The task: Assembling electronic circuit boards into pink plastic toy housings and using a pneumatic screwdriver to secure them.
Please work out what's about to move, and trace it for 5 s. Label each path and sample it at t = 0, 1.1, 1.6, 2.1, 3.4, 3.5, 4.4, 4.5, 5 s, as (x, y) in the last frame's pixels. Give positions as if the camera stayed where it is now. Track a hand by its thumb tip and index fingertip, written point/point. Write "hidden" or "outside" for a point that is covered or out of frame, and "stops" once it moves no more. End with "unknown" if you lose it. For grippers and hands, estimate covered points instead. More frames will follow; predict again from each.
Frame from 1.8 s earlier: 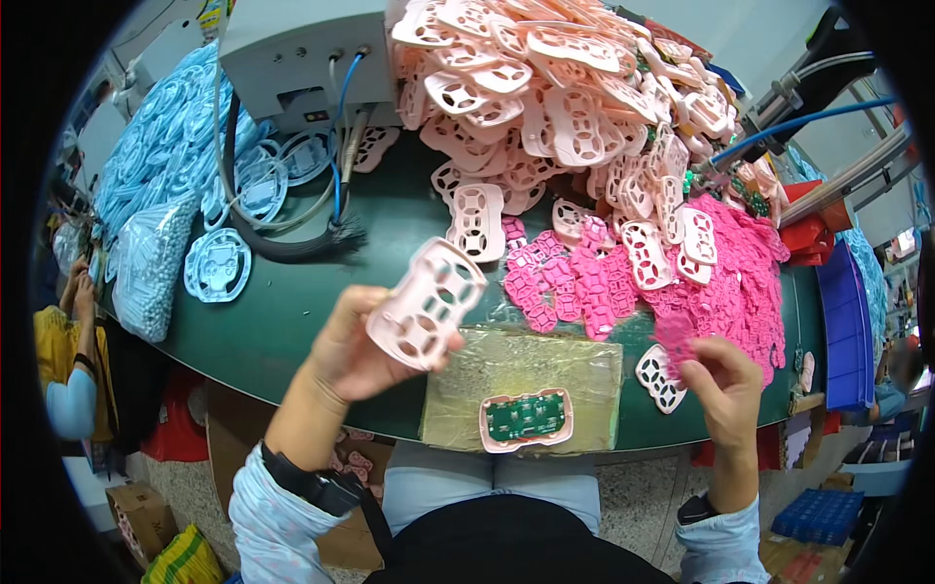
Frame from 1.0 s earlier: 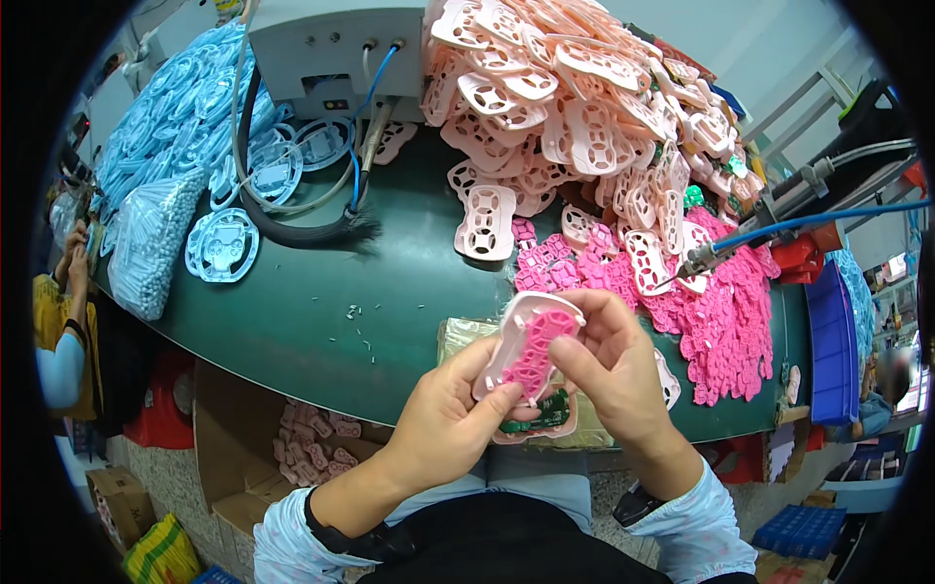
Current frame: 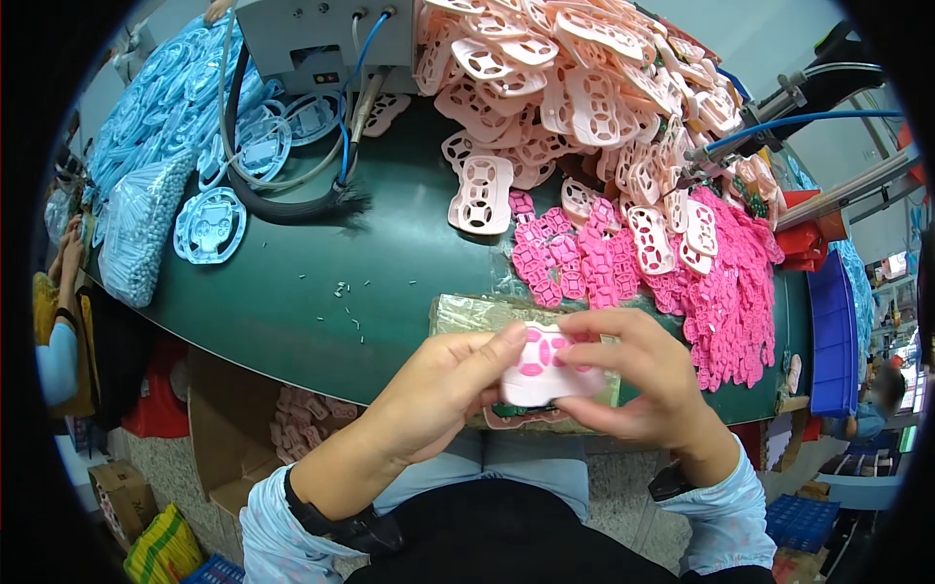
pale pink perforated front housing: (552, 368) (549, 402) (535, 402) (539, 420) (584, 400) (563, 395) (541, 387) (541, 387) (540, 399)
hot pink button pad: (552, 352) (550, 394) (540, 400) hidden hidden hidden hidden hidden hidden
pink back housing with fitted circuit board: (526, 415) (521, 409) (523, 410) (540, 430) (586, 404) (565, 399) (542, 394) (541, 394) (540, 385)
left hand: (505, 326)/(539, 356) (525, 446)/(517, 338) (513, 430)/(500, 346) (511, 450)/(521, 395) (552, 432)/(562, 380) (547, 423)/(554, 371) (514, 419)/(522, 366) (516, 417)/(523, 371) (521, 384)/(526, 346)

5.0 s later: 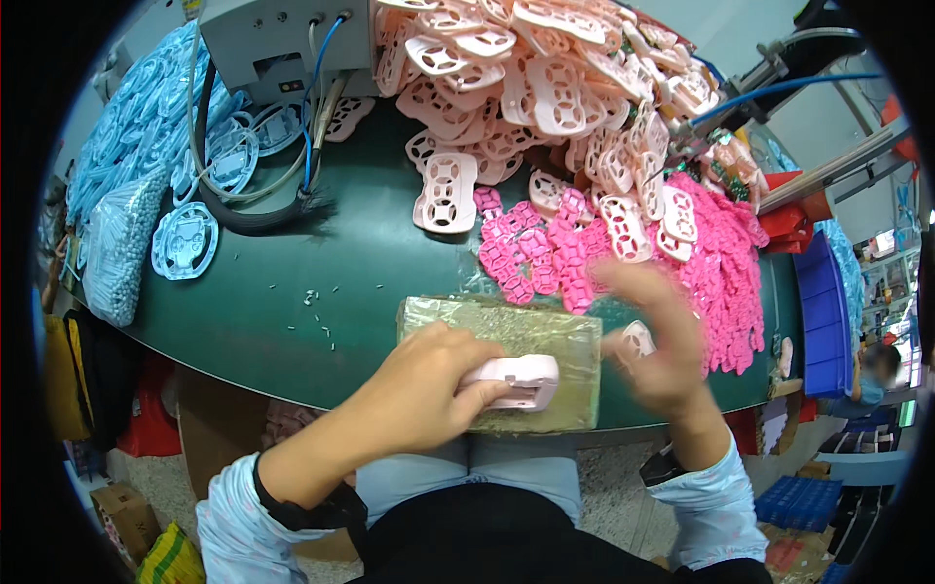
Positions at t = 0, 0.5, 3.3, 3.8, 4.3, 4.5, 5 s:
pale pink perforated front housing: (514, 397) (519, 386) (521, 371) (509, 370) (524, 393) (506, 410) hidden
pink back housing with fitted circuit board: (513, 383) (514, 373) (524, 362) (512, 363) (520, 380) (504, 397) hidden
pneumatic screwdriver: (763, 80) (789, 298) hidden (523, 460) (818, 228) (817, 215) (817, 99)
left hand: (494, 382)/(497, 343) (504, 409)/(510, 348) (565, 443)/(564, 392) (574, 430)/(585, 374) (475, 419)/(505, 351) (471, 444)/(493, 363) (314, 481)/(325, 424)
right hand: (601, 323)/(615, 273) (898, 212)/(849, 160) unknown

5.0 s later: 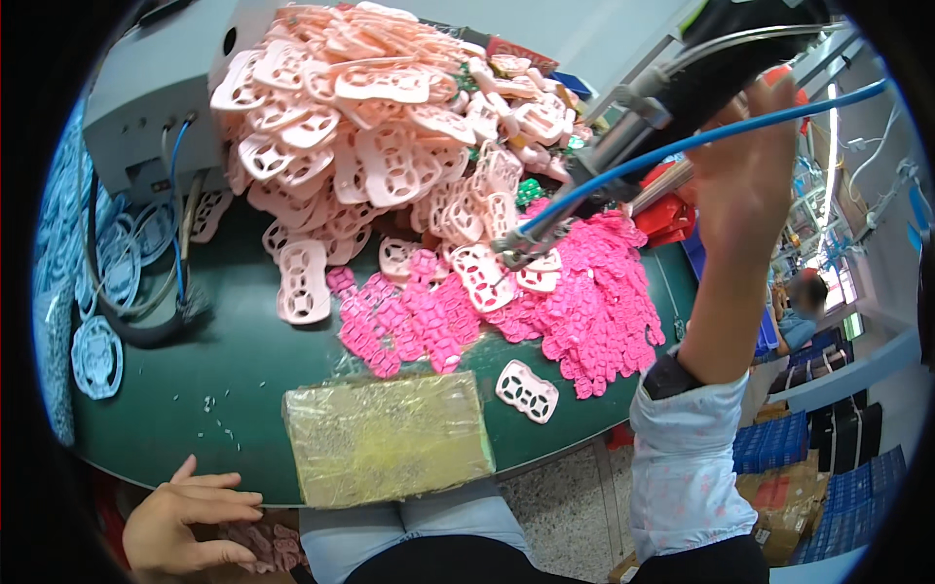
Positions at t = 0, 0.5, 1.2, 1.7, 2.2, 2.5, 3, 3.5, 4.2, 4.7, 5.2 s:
pneumatic screwdriver: (665, 102) (624, 92) stops
pale pink back housing: hidden hidden (633, 326) (413, 474) (375, 479) (373, 457) (373, 485) (383, 481) (379, 478) stops
green and brown circuit board: hidden hidden (707, 286) (538, 396) (383, 409) (345, 416) (327, 439) (392, 528) (397, 523) (381, 494) (411, 532)
left hand: (262, 575)/(254, 523) (254, 475)/(264, 457) (470, 534)/(452, 456) (395, 488)/(405, 439) (405, 459)/(370, 395) (350, 432)/(364, 421) (342, 454)/(350, 446) (358, 516)/(373, 500) (357, 518)/(377, 499) (361, 512)/(371, 488) (379, 529)/(389, 512)
right hand: (782, 101)/(724, 58) (604, 199)/(615, 189) (702, 228)/(687, 245) (528, 429)/(492, 339) (407, 434)/(385, 339) (410, 436)/(376, 377) (388, 477)/(381, 459) (425, 485)/(414, 479) (416, 495)/(414, 478) (402, 507)/(391, 483) (427, 489)/(423, 477)

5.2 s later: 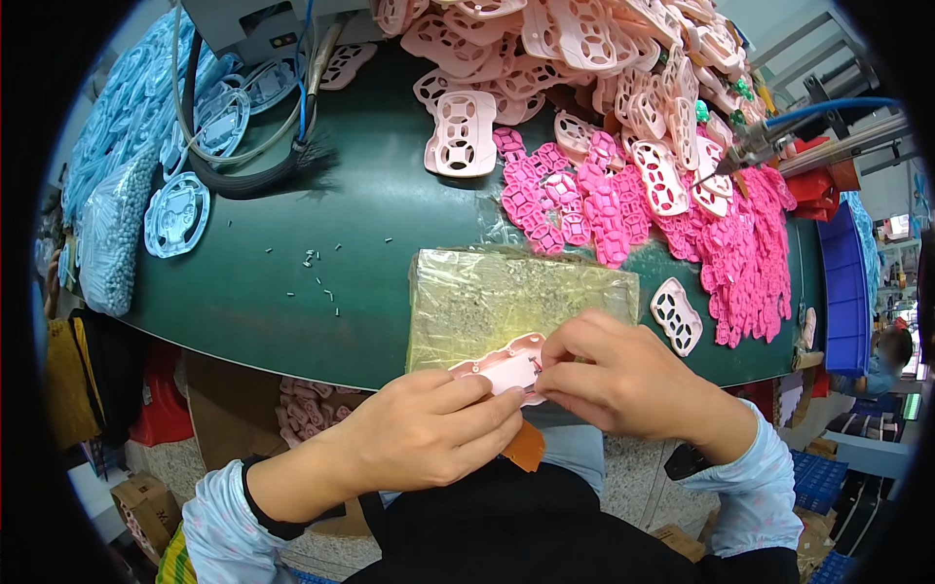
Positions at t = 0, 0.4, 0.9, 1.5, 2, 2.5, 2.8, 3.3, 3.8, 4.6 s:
pale pink back housing: (500, 374) (503, 374) (505, 370) (505, 371) (511, 391) (515, 382) (512, 377) (513, 375) (511, 376) (521, 375)
green and brown circuit board: (523, 445) (533, 452) (535, 444) (530, 446) (510, 383) (514, 377) (514, 370) (515, 370) (514, 368) (523, 368)
left hand: (485, 435)/(505, 417) (486, 443)/(511, 425) (492, 440)/(510, 420) (493, 441)/(514, 416) (480, 421)/(484, 351) (482, 428)/(504, 377) (487, 428)/(515, 391) (488, 417)/(507, 390) (484, 420)/(513, 395) (486, 426)/(524, 404)
right hand: (555, 397)/(558, 382) (552, 387)/(550, 373) (571, 408)/(555, 382) (558, 431)/(563, 388) (557, 382)/(539, 360) (555, 399)/(546, 362) (551, 398)/(543, 361) (543, 404)/(545, 360) (572, 410)/(555, 387) (569, 429)/(549, 397)

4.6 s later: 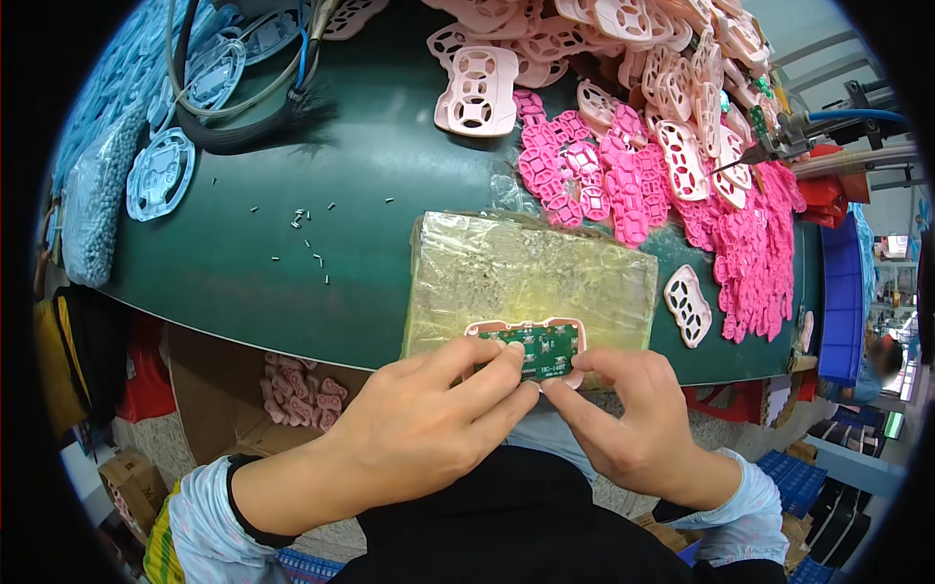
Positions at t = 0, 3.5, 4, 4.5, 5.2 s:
pneumatic screwdriver: (825, 124) hidden hidden (642, 482) (891, 197)
pale pink back housing: (526, 358) (539, 346) (548, 350) (536, 346) (519, 361)
green and brown circuit board: (529, 350) (542, 339) (550, 344) (538, 340) (519, 354)
left hand: (486, 412)/(529, 390) (550, 409)/(545, 363) (556, 410)/(551, 366) (547, 417)/(535, 381) (491, 186)/(460, 149)

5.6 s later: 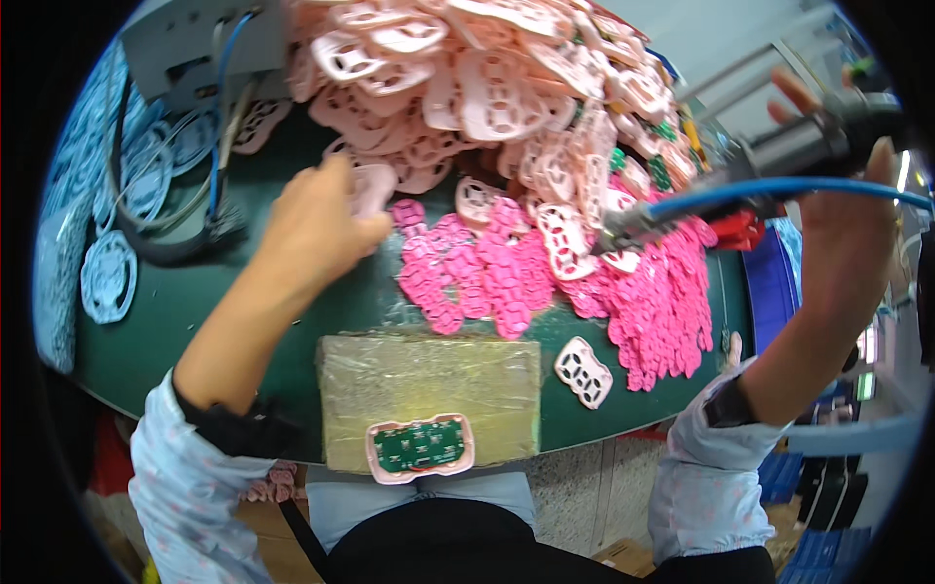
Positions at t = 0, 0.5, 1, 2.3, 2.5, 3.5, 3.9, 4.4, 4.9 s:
pneumatic screwdriver: (774, 158) (769, 106) stops
pale pink perforated front housing: (370, 190) (320, 239) (282, 255) (437, 435) (446, 435) (436, 454) (437, 413) (438, 407) (459, 430)
hot pink button pad: hidden hidden (531, 270) (442, 465) (453, 459) (436, 450) (435, 405) (439, 396) (459, 423)
left hand: (382, 221)/(347, 184) (315, 275)/(303, 219) (268, 251)/(302, 218) (444, 481)/(466, 383) (460, 477)/(468, 386) (416, 463)/(439, 446) (405, 411)/(441, 409) (411, 411)/(438, 409) (427, 481)/(405, 394)
right hand: (879, 179)/(838, 118) (506, 317)/(533, 293) (545, 300)/(541, 271) (484, 465)/(464, 454) (486, 462)/(468, 442) (488, 452)/(474, 400) (497, 408)/(484, 357) (473, 454)/(460, 425) (473, 474)/(460, 430)

